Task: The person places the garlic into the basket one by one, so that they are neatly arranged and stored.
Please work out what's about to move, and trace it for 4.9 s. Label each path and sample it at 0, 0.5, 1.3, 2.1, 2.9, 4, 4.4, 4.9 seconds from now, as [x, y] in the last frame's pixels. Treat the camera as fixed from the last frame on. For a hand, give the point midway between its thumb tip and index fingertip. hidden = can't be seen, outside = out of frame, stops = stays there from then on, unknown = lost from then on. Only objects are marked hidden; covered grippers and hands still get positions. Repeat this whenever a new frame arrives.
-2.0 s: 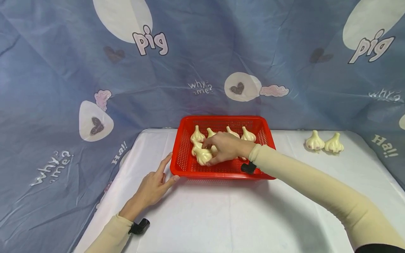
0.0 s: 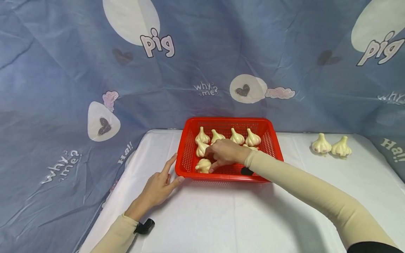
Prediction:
right hand: [204, 166] [204, 162] [256, 129] [321, 138] [317, 147] [314, 144] [312, 145] [309, 142]

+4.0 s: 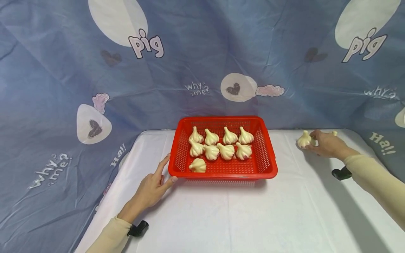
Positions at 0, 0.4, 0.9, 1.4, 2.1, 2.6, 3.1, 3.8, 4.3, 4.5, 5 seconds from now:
white garlic bulb: [306, 141] [306, 142] [305, 138] [290, 132] [273, 130] [258, 133] [242, 143] [225, 155] [217, 163] stops
right hand: [305, 141] [303, 142] [300, 138] [286, 137] [269, 131] [256, 134] [240, 144] [222, 155] [214, 163] stops

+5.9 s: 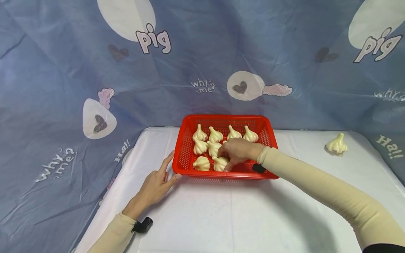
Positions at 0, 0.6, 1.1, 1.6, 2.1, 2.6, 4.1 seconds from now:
right hand: [218, 166] [218, 161] [238, 146] [296, 135] [344, 135] [345, 141] [333, 146]

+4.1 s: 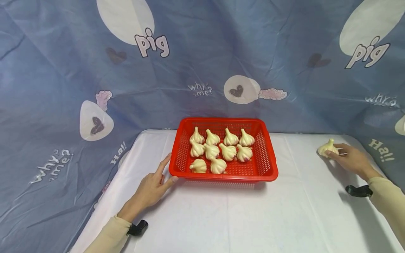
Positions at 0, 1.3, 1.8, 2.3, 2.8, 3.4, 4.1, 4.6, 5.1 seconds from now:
white garlic bulb: [328, 150] [305, 142] [290, 140] [279, 138] [268, 139] [250, 148] [239, 158] [236, 164] [237, 166]
right hand: [327, 149] [301, 141] [288, 141] [278, 139] [267, 140] [247, 148] [237, 158] [233, 162] [235, 164]

